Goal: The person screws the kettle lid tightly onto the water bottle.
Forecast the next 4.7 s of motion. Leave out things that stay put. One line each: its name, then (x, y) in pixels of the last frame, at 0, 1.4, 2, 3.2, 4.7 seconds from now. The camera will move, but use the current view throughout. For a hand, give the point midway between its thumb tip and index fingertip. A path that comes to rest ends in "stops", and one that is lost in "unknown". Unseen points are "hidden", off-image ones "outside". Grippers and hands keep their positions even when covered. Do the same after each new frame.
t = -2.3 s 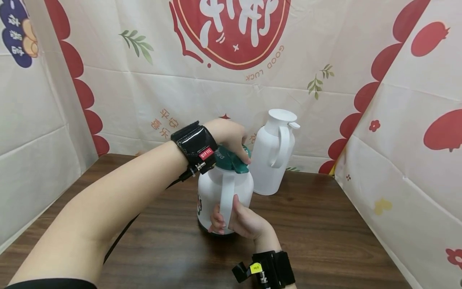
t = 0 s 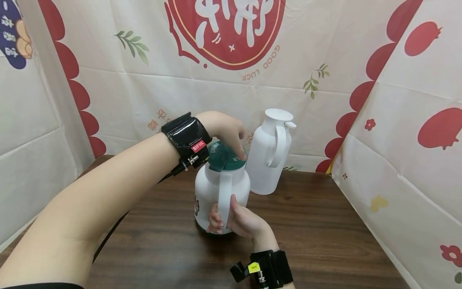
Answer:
left hand: (251, 150) (246, 156) stops

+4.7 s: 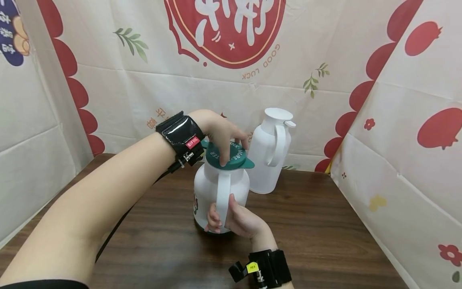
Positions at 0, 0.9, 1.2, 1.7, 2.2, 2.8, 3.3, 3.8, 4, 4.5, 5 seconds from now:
left hand: (244, 158) (251, 156) (251, 157) (251, 159) (249, 161) (247, 162) (248, 160) (251, 150) (246, 148) (245, 151) (245, 154)

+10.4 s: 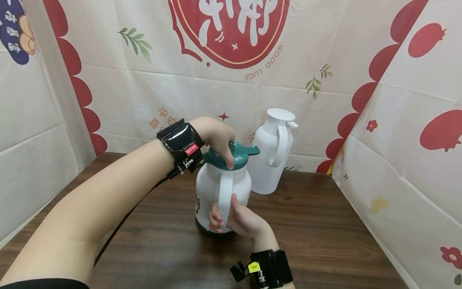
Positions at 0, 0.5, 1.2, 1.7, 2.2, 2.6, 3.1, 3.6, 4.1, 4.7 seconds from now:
left hand: (238, 158) (240, 157) (241, 156) (241, 157) (247, 156) stops

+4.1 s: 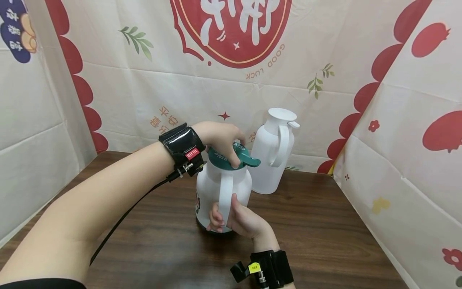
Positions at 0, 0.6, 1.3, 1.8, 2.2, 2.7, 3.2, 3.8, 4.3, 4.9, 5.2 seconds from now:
left hand: (249, 157) (249, 158) (248, 158) (247, 159) (247, 159) (247, 158) (232, 124) (206, 158) (215, 175) stops

